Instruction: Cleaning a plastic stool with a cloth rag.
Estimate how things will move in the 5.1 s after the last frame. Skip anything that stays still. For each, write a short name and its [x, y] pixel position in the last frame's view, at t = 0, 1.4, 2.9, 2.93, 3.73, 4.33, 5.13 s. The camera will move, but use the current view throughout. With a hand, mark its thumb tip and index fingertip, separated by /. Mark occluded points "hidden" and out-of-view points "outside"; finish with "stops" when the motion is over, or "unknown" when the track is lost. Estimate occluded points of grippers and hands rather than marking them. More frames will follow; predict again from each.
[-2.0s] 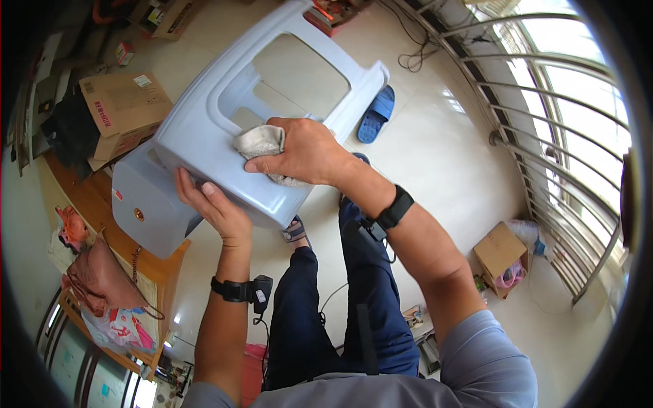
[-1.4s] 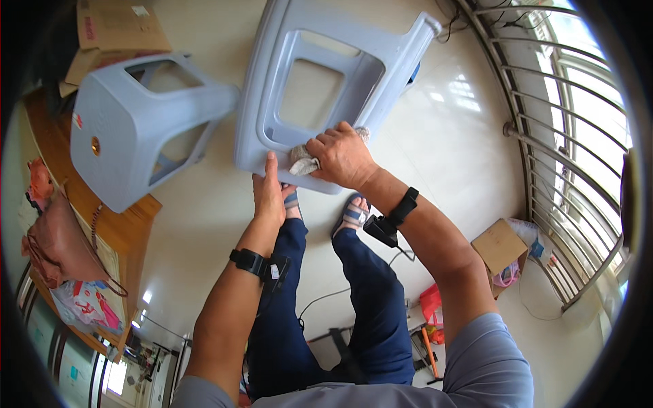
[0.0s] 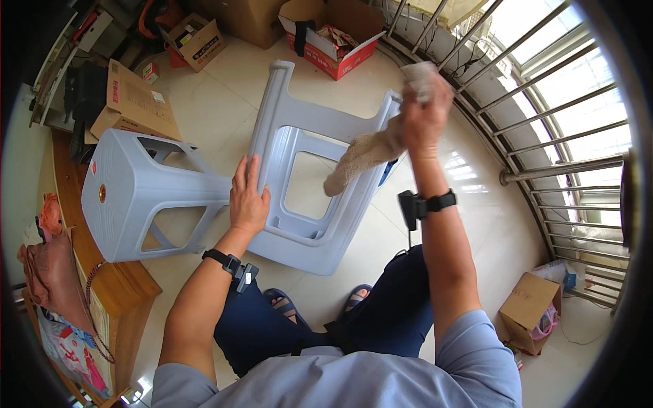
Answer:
light blue plastic stool: [311, 173] [329, 163] [329, 163] [327, 157] [337, 149] [329, 154] [330, 153]
grey-white cloth rag: [380, 141] [343, 184] [370, 173] [360, 182] [306, 221] [419, 134] [311, 236]
left hand: [263, 187]/[253, 155] [276, 168]/[270, 132] [278, 161]/[275, 126] [277, 160]/[274, 125] [274, 143]/[278, 107] [280, 140]/[284, 105] [272, 154]/[267, 129]
right hand: [408, 88]/[423, 70] [358, 181]/[346, 174] [379, 175]/[392, 172] [368, 191]/[381, 184] [322, 235]/[326, 220] [430, 145]/[439, 127] [325, 242]/[311, 229]

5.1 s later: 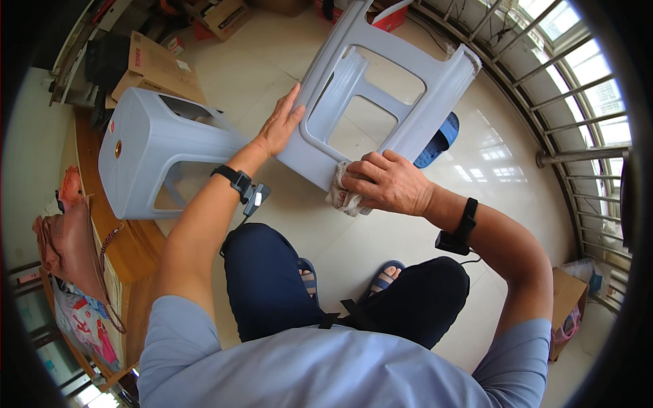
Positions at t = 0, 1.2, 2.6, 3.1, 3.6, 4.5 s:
light blue plastic stool: [367, 107] [363, 85] [326, 72] [329, 96] [336, 92] [336, 91]
grey-white cloth rag: [346, 191] [335, 172] [350, 134] [422, 70] [385, 100] [414, 65]
left hand: [304, 105]/[299, 81] [294, 116]/[294, 106] [320, 124]/[320, 107] [323, 142]/[305, 151] stops
right hand: [361, 200]/[346, 181] [341, 164]/[325, 149] [351, 117]/[355, 107] [431, 63]/[433, 47] [382, 93]/[383, 80] [415, 61]/[415, 52]

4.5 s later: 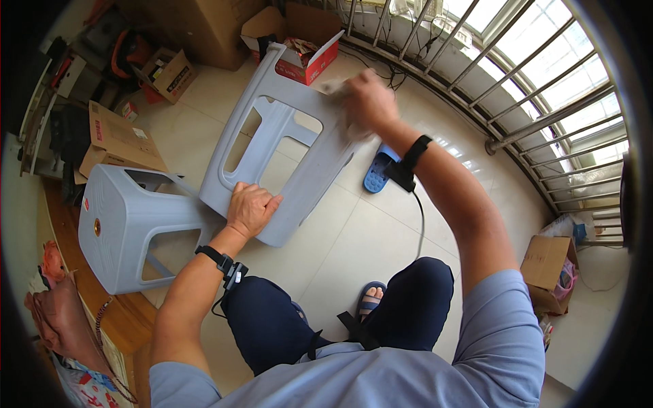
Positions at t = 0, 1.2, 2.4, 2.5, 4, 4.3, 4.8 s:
light blue plastic stool: [281, 146] [279, 148] [292, 140] [293, 140] [284, 136] [278, 137] [275, 137]
grey-white cloth rag: [345, 105] [341, 111] [279, 196] [277, 200] [344, 144] [313, 161] [320, 126]
left hand: [279, 198]/[264, 209] [272, 186]/[263, 197] [268, 182]/[262, 192] [269, 182]/[263, 192] [277, 176]/[268, 187] [272, 172]/[266, 185] [273, 170]/[268, 184]
right hand: [345, 101]/[344, 92] [348, 113]/[348, 102] [271, 228]/[286, 208] [269, 232]/[284, 213] [334, 155]/[352, 147] [303, 179]/[322, 154] [312, 145]/[328, 131]

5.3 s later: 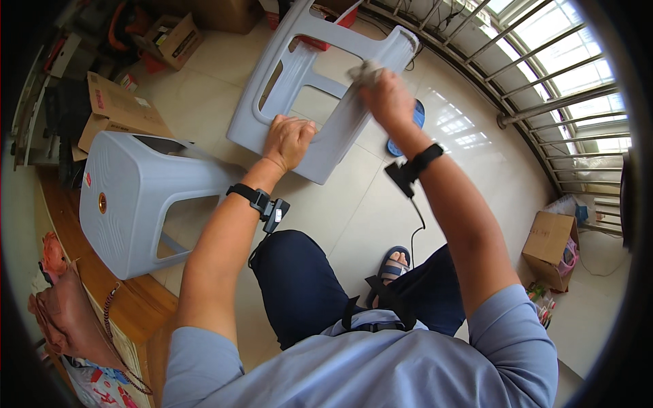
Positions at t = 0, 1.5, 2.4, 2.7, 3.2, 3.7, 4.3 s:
grey-white cloth rag: [366, 74] [381, 57] [373, 56] [370, 52] [365, 48] [359, 49] [358, 61]
left hand: [312, 123]/[307, 139] [314, 147]/[309, 135] [317, 152]/[302, 143] [319, 149]/[301, 140] [322, 146]/[300, 137] stops
right hand: [362, 89]/[378, 79] [377, 64]/[392, 62] [370, 64]/[385, 61] [368, 62]/[382, 58] [360, 59]/[375, 54] [355, 62]/[371, 55] [351, 74]/[368, 68]

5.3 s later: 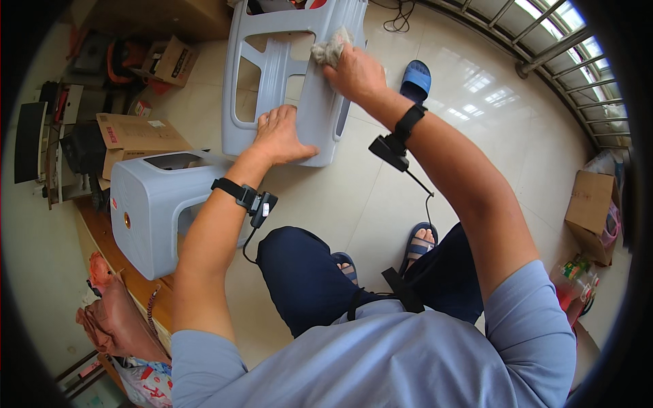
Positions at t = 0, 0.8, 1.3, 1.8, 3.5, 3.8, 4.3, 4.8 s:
light blue plastic stool: [288, 74] [282, 80] [281, 79] [279, 81] [282, 81] [285, 81] [283, 89] [273, 98]
grey-white cloth rag: [331, 49] [323, 51] [293, 96] [296, 143] [325, 93] [337, 52] [343, 37] [328, 62]
left hand: [313, 145]/[290, 107] [278, 106]/[291, 119] [282, 108]/[287, 129] [283, 111]/[289, 124] [291, 110]/[293, 125] [288, 113]/[287, 128] [284, 132]/[274, 144] [293, 118]/[281, 125]
right hand: [326, 69]/[344, 52] [330, 75]/[338, 56] [309, 113]/[308, 92] [308, 166]/[309, 140] [317, 110]/[335, 90] [330, 77]/[347, 58] [350, 56]/[361, 34] [334, 83]/[346, 60]

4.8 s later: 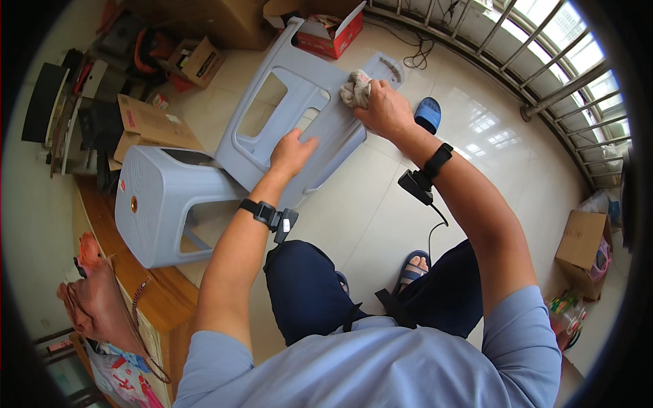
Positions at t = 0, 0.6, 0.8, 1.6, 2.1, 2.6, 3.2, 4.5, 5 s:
light blue plastic stool: [299, 114] [300, 116] [302, 115] [295, 119] [308, 124] [308, 124] [301, 124] [313, 116] [312, 115]
grey-white cloth rag: [356, 90] [360, 83] [363, 69] [336, 88] [386, 64] [366, 70] [397, 74] [394, 134] [391, 113]
left hand: [315, 137]/[302, 141] [318, 138]/[304, 143] [318, 136]/[304, 142] [281, 127]/[293, 138] [306, 137]/[296, 150] [306, 136]/[291, 153] [301, 136]/[285, 156] [308, 133]/[289, 152] [308, 132]/[289, 151]
right hand: [359, 111]/[372, 91] [356, 104]/[375, 85] [359, 87]/[377, 67] [347, 113]/[344, 99] [384, 84]/[387, 64] [363, 95]/[375, 83] [393, 92]/[403, 79] [397, 112]/[406, 107] [393, 100]/[404, 93]

